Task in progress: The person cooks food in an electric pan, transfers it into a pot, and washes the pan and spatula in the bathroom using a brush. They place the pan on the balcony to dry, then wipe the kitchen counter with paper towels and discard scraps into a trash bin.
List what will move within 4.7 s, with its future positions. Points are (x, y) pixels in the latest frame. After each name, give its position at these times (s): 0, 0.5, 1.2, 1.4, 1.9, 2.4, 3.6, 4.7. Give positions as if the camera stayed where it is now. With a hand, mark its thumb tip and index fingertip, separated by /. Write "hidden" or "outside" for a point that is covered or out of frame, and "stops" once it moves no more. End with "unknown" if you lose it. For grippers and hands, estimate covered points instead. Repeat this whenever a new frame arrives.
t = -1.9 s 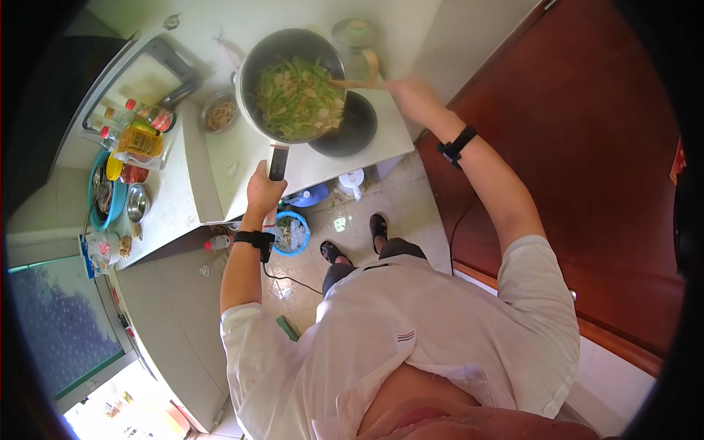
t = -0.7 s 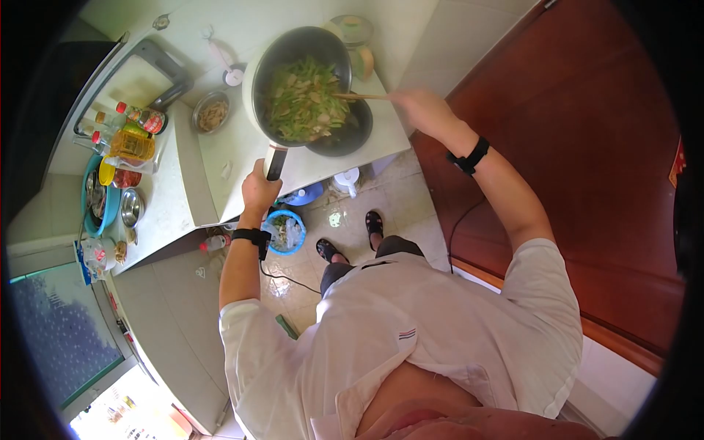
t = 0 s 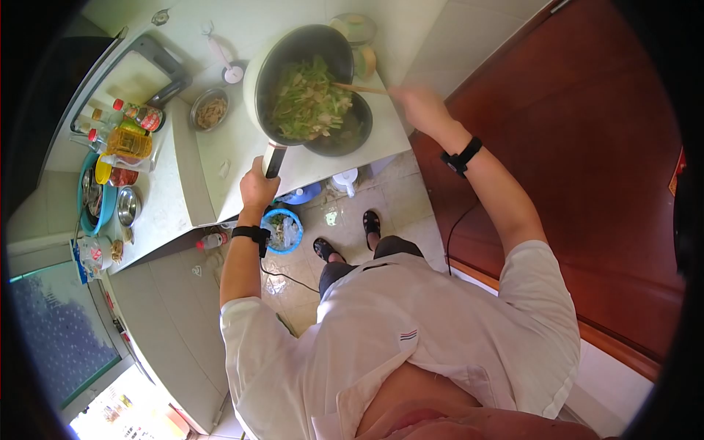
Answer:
wooden spatula: (359, 88) (366, 72) (362, 96) (367, 106) (365, 78) (367, 109) (365, 76) (354, 87)
stir-fried green vegetables and meat: (310, 100) (312, 102) (317, 110) (323, 110) (322, 111) (326, 113) (331, 119) (331, 116)
left hand: (275, 176)/(265, 160) (272, 176)/(263, 159) (271, 173)/(263, 156) (274, 172)/(267, 155) (278, 170)/(269, 154) (275, 169)/(266, 154) (276, 165)/(268, 148) (276, 158)/(268, 145)
right hand: (408, 100)/(392, 94) (421, 86)/(402, 75) (405, 107)/(391, 99) (416, 114)/(400, 106) (406, 86)/(387, 77) (406, 115)/(396, 109) (402, 89)/(392, 82) (389, 107)/(379, 93)

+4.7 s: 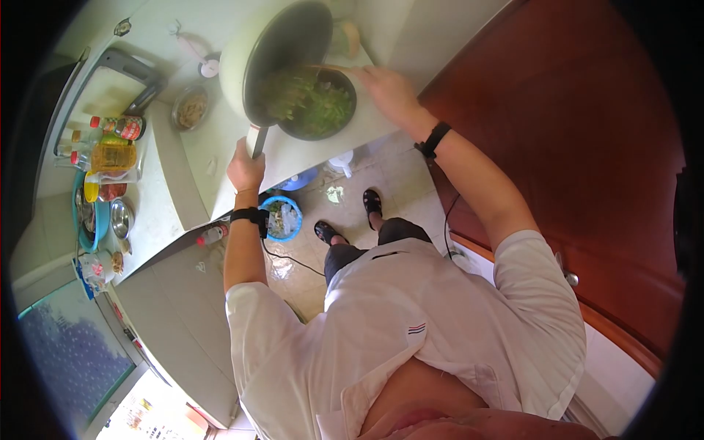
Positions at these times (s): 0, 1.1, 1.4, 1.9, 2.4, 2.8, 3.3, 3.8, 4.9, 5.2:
electric pan with white handle: (278, 63) (288, 62) (283, 64) (296, 68) (294, 67) (287, 62) (292, 61) (270, 59) (261, 105) (267, 97)
wooden spatula: (328, 67) (322, 95) (343, 81) (350, 87) (346, 92) (337, 99) (351, 96) (355, 82) (248, 95) (258, 98)
stir-fried green vegetables and meat: (308, 101) (319, 113) stops
left hand: (258, 152)/(248, 139) (261, 151)/(252, 134) (256, 152)/(248, 137) (255, 151)/(248, 134) (253, 155)/(244, 139) (253, 155)/(245, 138) (256, 154)/(248, 138) (257, 164)/(244, 148) (295, 217)/(288, 208) (301, 211)/(293, 201)
right hand: (370, 85)/(357, 71) (362, 113)/(348, 99) (378, 97)/(367, 85) (376, 105)/(364, 89) (382, 108)/(365, 94) (380, 108)/(361, 97) (388, 111)/(374, 98) (401, 94)/(386, 83) (304, 98)/(282, 87) (310, 103)/(288, 99)

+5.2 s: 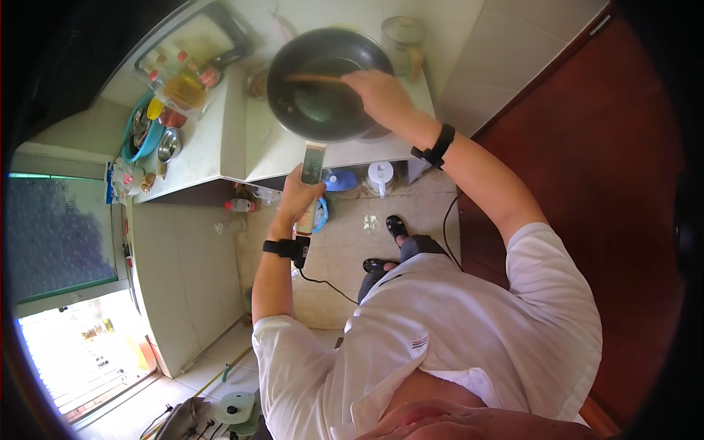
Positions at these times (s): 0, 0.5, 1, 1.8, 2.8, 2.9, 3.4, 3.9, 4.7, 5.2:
electric pan with white handle: (329, 85) (331, 83) (335, 75) (344, 72) (263, 129) (257, 149) (263, 224) (254, 278) (300, 344) (374, 406)
wooden spatula: (321, 78) (331, 90) (354, 88) (382, 101) (394, 104) (398, 98) (286, 229) (268, 271) (296, 335) (377, 405)
pink long-handled scrub brush: (284, 26) (284, 26) (284, 26) (284, 26) (284, 26) (284, 26) (284, 26) (289, 40) (190, 191) outside
left hand: (325, 186)/(321, 176) (316, 178)/(311, 166) (310, 162)/(300, 147) (308, 148)/(304, 132) (295, 221)/(283, 216) (299, 237)/(289, 233) (322, 297)/(316, 293) (328, 311)/(318, 309) (371, 339)/(364, 340) (411, 381)/(410, 382)
right hand: (359, 95)/(344, 87) (370, 99)/(354, 90) (394, 103)/(380, 91) (415, 107)/(400, 100) (424, 104)/(414, 98) (427, 97)/(418, 89) (297, 207)/(296, 190) (273, 32)/(281, 32) (149, 175)/(145, 165) outside

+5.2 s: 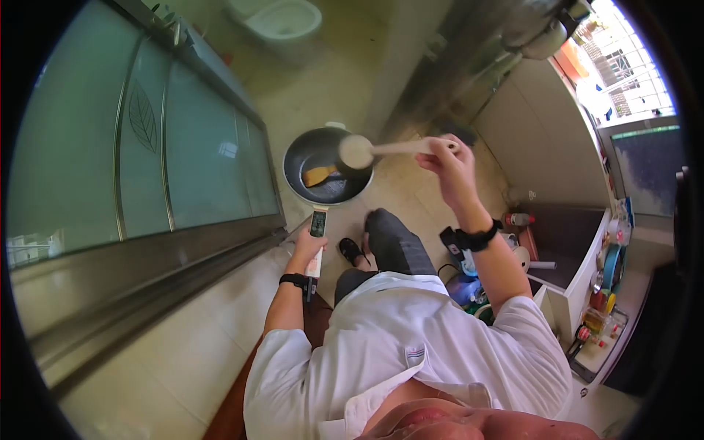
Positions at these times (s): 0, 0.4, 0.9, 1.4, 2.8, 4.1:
electric pan with white handle: (328, 167) (295, 92) (334, 37) (362, 21) (370, 57) (371, 55)
wooden spatula: (326, 173) (293, 92) (335, 34) (366, 19) (367, 54) (368, 45)
pink long-handled scrub brush: (387, 150) (302, 51) outside outside (372, 56) (374, 51)
left hand: (326, 240)/(322, 235) (294, 145)/(290, 141) (315, 70)/(313, 69) (336, 35)/(335, 34) (346, 64)/(344, 59) (367, 44)/(369, 50)
right hand: (430, 143)/(428, 143) (298, 59)/(294, 58) outside outside (382, 54)/(380, 54) (380, 50)/(380, 49)

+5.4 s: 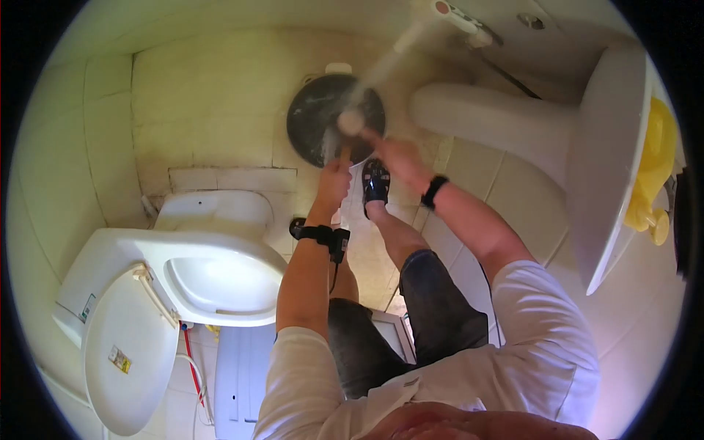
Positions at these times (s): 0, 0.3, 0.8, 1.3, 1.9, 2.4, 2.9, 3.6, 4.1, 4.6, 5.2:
electric pan with white handle: (336, 122) (336, 122) (336, 122) (350, 124) (336, 128) stops
wooden spatula: (344, 154) (347, 153) (322, 169) (347, 194) (339, 192) (339, 191) (340, 190) (339, 190) (340, 191) (336, 189) (340, 184)
pink long-handled scrub brush: (361, 129) (364, 128) (365, 109) (352, 158) (326, 120) (364, 128) (372, 108) (330, 128) (366, 140) (371, 140) (350, 162)
left hand: (346, 162)/(352, 165) (345, 157)/(357, 164) (331, 189)/(321, 190) (346, 205)/(335, 204) (350, 215)/(338, 207) stops
right hand: (380, 138)/(378, 133) (380, 148)/(377, 143) (381, 125)/(380, 118) (372, 161)/(365, 156) (350, 128)/(338, 122) (379, 135)/(368, 127) (382, 117)/(376, 108) (352, 138)/(341, 136) (380, 149)/(369, 143) (382, 147)/(377, 144) (354, 163)/(349, 165)

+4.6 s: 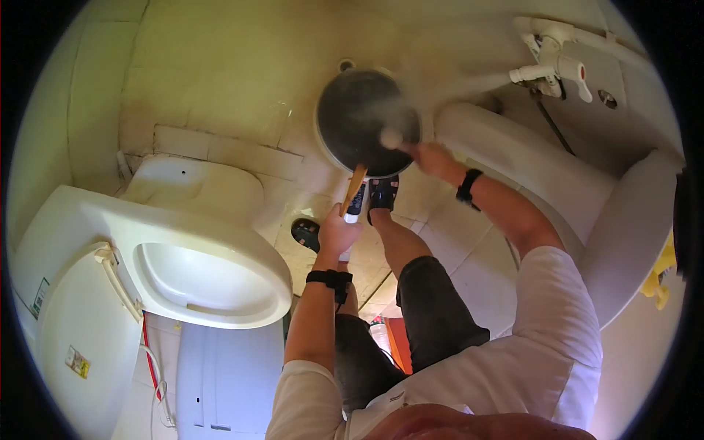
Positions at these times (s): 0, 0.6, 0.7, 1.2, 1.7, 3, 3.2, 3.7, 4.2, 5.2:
electric pan with white handle: (367, 123) (369, 122) (371, 123) (371, 124) (383, 117) (468, 165) (460, 192) (442, 148) (413, 175) (408, 180)
wooden spatula: (353, 189) (358, 184) (359, 186) (359, 187) (364, 167) (340, 191) (286, 261) (351, 234) (365, 229) (348, 228)
pink long-handled scrub brush: (399, 143) (379, 163) (398, 156) (395, 139) (440, 140) (454, 176) (464, 124) (509, 159) (462, 133) (440, 128)
left hand: (360, 223)/(349, 212) (363, 224)/(352, 213) (365, 224)/(354, 212) (366, 223)/(355, 210) (367, 212)/(353, 192) (355, 282)/(354, 265) (315, 354)/(303, 331) (315, 290)/(309, 256) (322, 246)/(326, 223) (315, 220)/(313, 216)
right hand: (410, 154)/(404, 149) (385, 166)/(375, 166) (413, 168)/(404, 168) (410, 147)/(397, 139) (454, 164)/(450, 150) (458, 218)/(464, 189) (471, 162)/(466, 139) (502, 194)/(508, 172) (474, 159)/(468, 152) (451, 136)/(446, 136)

